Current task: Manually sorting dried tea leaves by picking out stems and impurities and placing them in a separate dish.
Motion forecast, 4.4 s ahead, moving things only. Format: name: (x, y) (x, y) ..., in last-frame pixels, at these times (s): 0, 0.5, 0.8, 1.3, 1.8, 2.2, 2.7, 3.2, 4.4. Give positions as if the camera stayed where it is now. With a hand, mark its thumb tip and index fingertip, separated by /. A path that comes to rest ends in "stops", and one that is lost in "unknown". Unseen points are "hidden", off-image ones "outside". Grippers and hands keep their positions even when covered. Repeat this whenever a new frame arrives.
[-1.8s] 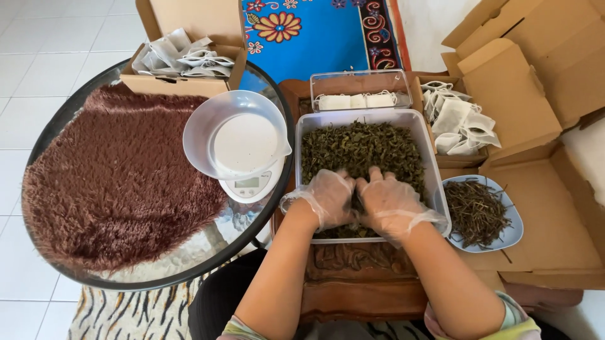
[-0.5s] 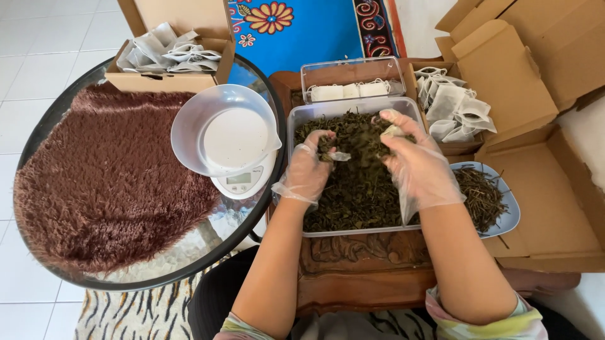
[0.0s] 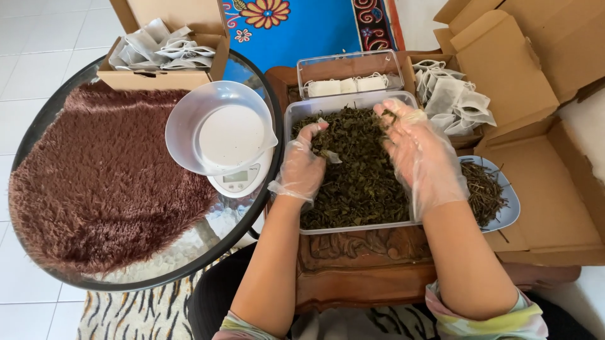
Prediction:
dried green tea leaves: (355, 162) (354, 167) (354, 163) (354, 165) (353, 161) (351, 161) (351, 150) stops
left hand: (316, 160)/(325, 129) (329, 162)/(337, 134) (343, 173)/(347, 161) (344, 173)/(344, 163) (346, 178)/(343, 171) (348, 180)/(345, 171) (352, 155)/(350, 138) (339, 151)/(342, 150) (351, 156)/(344, 161)
right hand: (396, 124)/(404, 107) (356, 158)/(384, 107) (370, 173)/(363, 137) (372, 162)/(366, 146) (364, 175)/(364, 153) (355, 174)/(354, 165) (359, 151)/(354, 144) (360, 153)/(355, 138) (358, 156)/(352, 142)

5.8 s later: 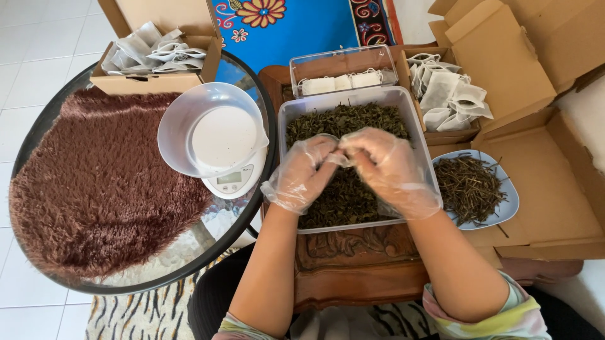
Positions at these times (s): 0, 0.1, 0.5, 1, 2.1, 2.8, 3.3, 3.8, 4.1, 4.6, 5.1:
dried green tea leaves: (340, 149) (348, 154) (355, 162) (356, 163) (351, 164) (347, 162) (350, 154) (348, 164) (349, 166) (350, 163) (345, 157)
left hand: (344, 155)/(344, 162) (355, 169)/(352, 165) (336, 197)/(346, 177) (339, 196)/(346, 182) (331, 149)/(327, 141) (329, 146)/(322, 128) (348, 190)/(340, 164) (342, 195)/(340, 192) (349, 185)/(336, 187) (342, 185)/(338, 151) (349, 178)/(343, 127)
right hand: (353, 151)/(342, 143) (359, 144)/(350, 138) (435, 111)/(434, 104) (536, 126)/(532, 130) (369, 124)/(362, 112) (352, 153)/(347, 140) (376, 138)/(347, 104) (353, 174)/(349, 159) (350, 176)/(356, 166) (354, 162)/(362, 125) (343, 170)/(344, 140)

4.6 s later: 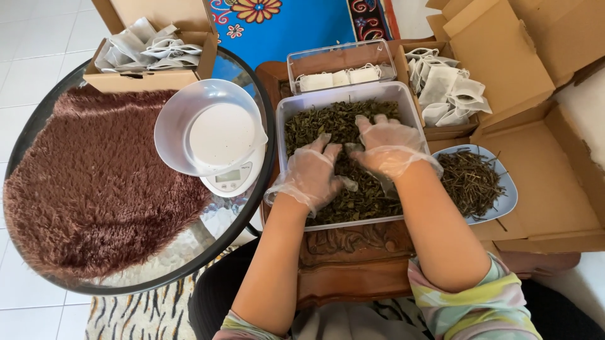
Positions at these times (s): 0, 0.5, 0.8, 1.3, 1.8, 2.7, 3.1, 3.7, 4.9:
thin dried tea stem: hidden hidden hidden hidden hidden (352, 142) (351, 138) (356, 126) (358, 121)
left hand: (341, 181)/(337, 147) (347, 174)/(341, 123) (323, 147)/(330, 143) (354, 200)/(351, 155) (322, 168)/(332, 142) (331, 149)/(330, 124) (344, 154)/(342, 149) (333, 142)/(331, 147) (344, 195)/(350, 165)
right hand: (353, 158)/(360, 121) (341, 166)/(342, 136) (340, 130)/(341, 117) (359, 98)/(345, 108) (384, 117)/(376, 109) (359, 148)/(340, 135) (354, 142)/(348, 127) (359, 131)/(351, 115) (358, 126)/(352, 117)

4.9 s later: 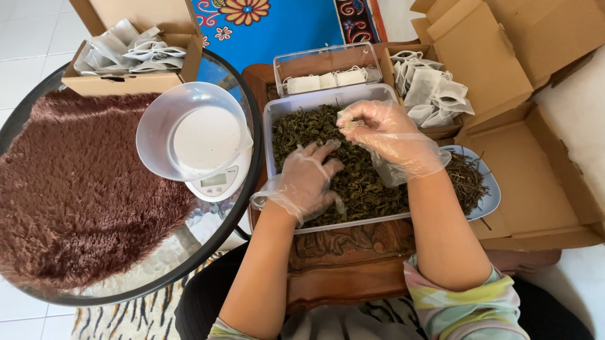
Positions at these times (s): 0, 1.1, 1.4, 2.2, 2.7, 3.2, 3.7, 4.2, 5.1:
thin dried tea stem: (344, 124) (336, 133) (328, 143) (324, 145) (325, 141) (326, 142) (374, 138) (449, 167) hidden
left hand: (332, 197)/(338, 168) (328, 158)/(322, 153) (329, 155)/(317, 159) (318, 142)/(309, 161) (306, 142)/(314, 145) (309, 141)/(316, 135) (331, 188)/(329, 159) (324, 178)/(324, 171) (318, 154)/(317, 141)
right hand: (344, 129)/(338, 119) (340, 135)/(330, 132) (339, 146)/(325, 141) (339, 151)/(325, 150) (342, 146)/(325, 143) (341, 147)/(326, 143) (388, 146)/(371, 140) (453, 171)/(452, 168) (320, 214)/(341, 187)

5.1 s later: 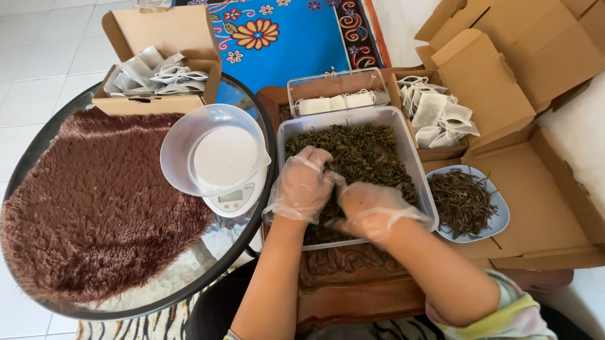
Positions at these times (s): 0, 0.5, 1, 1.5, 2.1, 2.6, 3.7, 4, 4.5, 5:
dried green tea leaves: (350, 178) (347, 177) (359, 162) (351, 165) (344, 157) (350, 158) (349, 177) (348, 177) (343, 174) (342, 172)
left hand: (330, 173)/(330, 161) (328, 167)/(333, 158) (347, 189)/(352, 147) (342, 176)/(338, 153) (329, 166)/(327, 154) (330, 160)/(333, 151) (342, 182)/(342, 167) (342, 198)/(339, 175) (329, 172)/(331, 161) (329, 165)/(329, 158)
right hand: (333, 231)/(352, 205) (344, 214)/(351, 204) (353, 164)/(353, 139) (368, 184)/(346, 139) (365, 160)/(355, 135) (362, 157)/(355, 134) (366, 165)/(353, 143) (353, 182)/(343, 160) (353, 181)/(348, 177) (355, 170)/(342, 160)

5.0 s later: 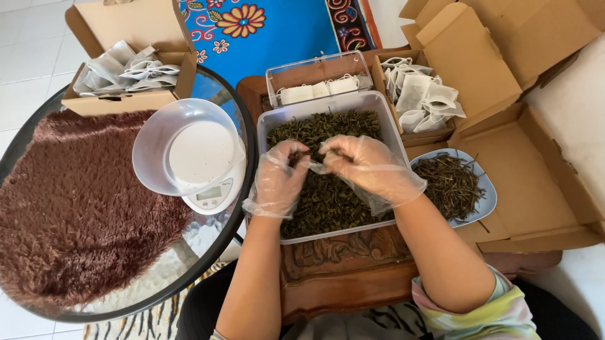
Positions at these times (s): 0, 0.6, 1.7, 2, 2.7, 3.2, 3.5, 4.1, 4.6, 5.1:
dried green tea leaves: (320, 162) (318, 163) (331, 171) (329, 171) (323, 170) (330, 170) stops
left hand: (307, 156)/(306, 149) (313, 164)/(311, 140) (323, 185)/(324, 163) (310, 174)/(319, 162) (316, 156)/(311, 149) (318, 155)/(313, 140) (315, 156)/(310, 133) (304, 157)/(306, 130) (303, 154)/(310, 132) (303, 144)/(310, 148)
right hand: (332, 160)/(319, 150) (327, 169)/(314, 149) (335, 208)/(349, 156) (343, 184)/(346, 160) (327, 155)/(322, 151) (322, 170)/(321, 173) (310, 178)/(310, 184) (303, 173)/(300, 166) (302, 171)/(301, 174) (311, 178)/(304, 171)

